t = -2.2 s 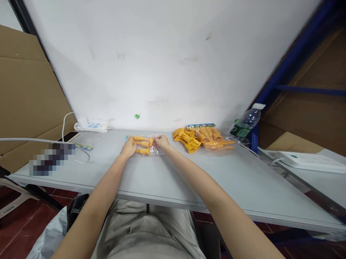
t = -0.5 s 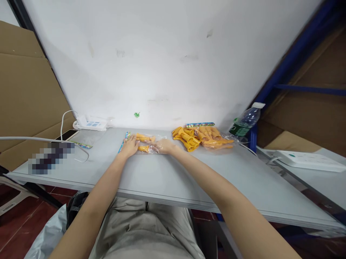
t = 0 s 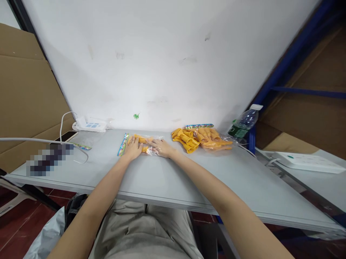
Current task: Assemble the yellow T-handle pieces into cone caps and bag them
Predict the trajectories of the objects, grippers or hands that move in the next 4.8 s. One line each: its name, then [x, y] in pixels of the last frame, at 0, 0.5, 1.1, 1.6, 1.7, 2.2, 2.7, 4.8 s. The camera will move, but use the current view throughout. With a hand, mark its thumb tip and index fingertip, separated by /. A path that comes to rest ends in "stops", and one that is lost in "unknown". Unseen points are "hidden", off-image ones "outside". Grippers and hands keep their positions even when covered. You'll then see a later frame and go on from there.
yellow cone with T-handle: hidden hidden [191, 145] [189, 129] [187, 127] [157, 144] [156, 146] [144, 147]
left hand: [141, 143]/[138, 138] [135, 141]/[133, 137] [134, 141]/[133, 137] unknown
right hand: [151, 149]/[146, 141] [159, 138]/[155, 137] [184, 139]/[185, 135] [182, 129]/[190, 125] [181, 127]/[187, 123] [161, 146]/[156, 143] [164, 150]/[160, 146] [154, 148]/[151, 150]

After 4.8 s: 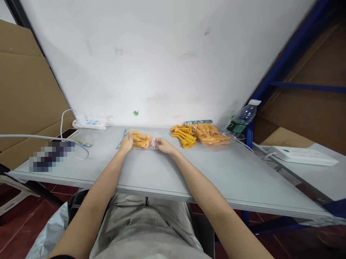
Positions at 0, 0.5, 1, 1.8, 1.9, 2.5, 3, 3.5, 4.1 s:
yellow cone with T-handle: hidden hidden [181, 139] [172, 143] [171, 143] [173, 140] [177, 135] [167, 137] [165, 136]
left hand: [130, 132]/[133, 132] [135, 136]/[137, 134] [127, 134]/[130, 130] [121, 134]/[122, 131] [122, 134]/[123, 131] [126, 136]/[127, 132] [126, 136]/[127, 131] [144, 138]/[152, 137] [153, 134]/[158, 136]
right hand: [154, 144]/[151, 146] [164, 138]/[160, 137] [182, 143]/[181, 138] [176, 145]/[170, 138] [176, 146]/[170, 138] [175, 143]/[170, 137] [176, 138]/[174, 133] [174, 141]/[169, 140] [173, 139]/[169, 138]

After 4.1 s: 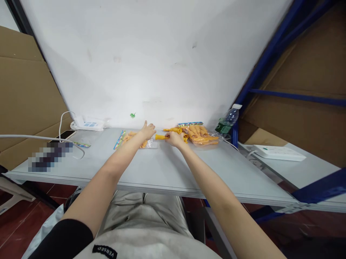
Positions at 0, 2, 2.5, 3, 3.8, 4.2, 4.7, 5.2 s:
clear bag of yellow pieces with colorful header: [136, 140] [143, 142] [142, 142] [139, 141] [141, 146] [145, 153] [146, 154] [147, 155]
yellow cone with T-handle: [161, 137] [149, 141] hidden hidden hidden hidden hidden hidden
right hand: [168, 139]/[164, 139] [150, 140]/[154, 140] [150, 142]/[152, 141] [153, 136]/[153, 140] [162, 135]/[162, 134] [158, 136]/[159, 135] [158, 139]/[159, 140] [157, 138]/[159, 140]

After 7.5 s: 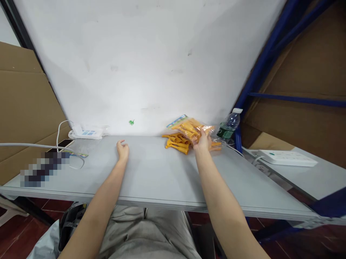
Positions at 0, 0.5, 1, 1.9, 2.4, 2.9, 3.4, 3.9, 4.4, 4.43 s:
clear bag of yellow pieces with colorful header: [190, 129] [201, 136] [202, 136] stops
clear plastic bag with colorful header: [83, 149] [83, 149] [83, 149] [83, 149] [83, 149] [85, 151] [109, 139] [134, 145] [127, 143] [127, 143]
left hand: [127, 145]/[125, 140] [129, 147]/[127, 141] [129, 147]/[127, 141] [134, 148]/[136, 144] [128, 142]/[126, 134] [104, 148]/[96, 147] [129, 152]/[122, 148] [138, 150]/[137, 147] [128, 149]/[127, 148] [129, 149]/[127, 148]

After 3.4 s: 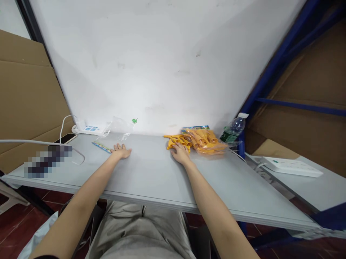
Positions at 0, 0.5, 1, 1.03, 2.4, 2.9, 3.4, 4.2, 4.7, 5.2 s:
clear plastic bag with colorful header: [112, 136] [136, 143] [129, 141] [129, 141] [124, 141] [122, 141] [121, 142] [132, 144] [136, 146] [144, 148]
yellow cone with T-handle: hidden hidden hidden hidden [177, 142] [173, 138] [153, 138] [151, 148] [147, 151] [142, 150]
yellow cone with T-handle: [180, 147] [180, 147] [180, 147] [180, 147] [172, 150] [176, 148] stops
left hand: [131, 150]/[124, 145] [139, 149]/[139, 145] [130, 147]/[128, 145] [130, 147]/[128, 145] [126, 144]/[126, 139] [144, 147]/[138, 144] [136, 147]/[137, 146] [146, 149]/[147, 150] [121, 145]/[118, 141] [128, 148]/[127, 145]

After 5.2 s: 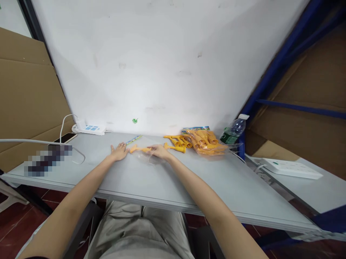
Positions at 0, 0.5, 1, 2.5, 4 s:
clear plastic bag with colorful header: [144, 148] [141, 148] [139, 148] [127, 148] [141, 153]
yellow cone with T-handle: [142, 150] [137, 147] [135, 148] [127, 150] [138, 146]
yellow cone with T-handle: [176, 148] [176, 148] [176, 148] [161, 145] [146, 155]
left hand: [128, 148]/[127, 144] [129, 147]/[127, 143] [127, 145]/[129, 143] [126, 144]/[127, 143] [143, 150]/[144, 146]
right hand: [146, 153]/[146, 150] [138, 151]/[138, 149] [143, 151]/[139, 148] [164, 148]/[164, 148] [148, 153]/[149, 146]

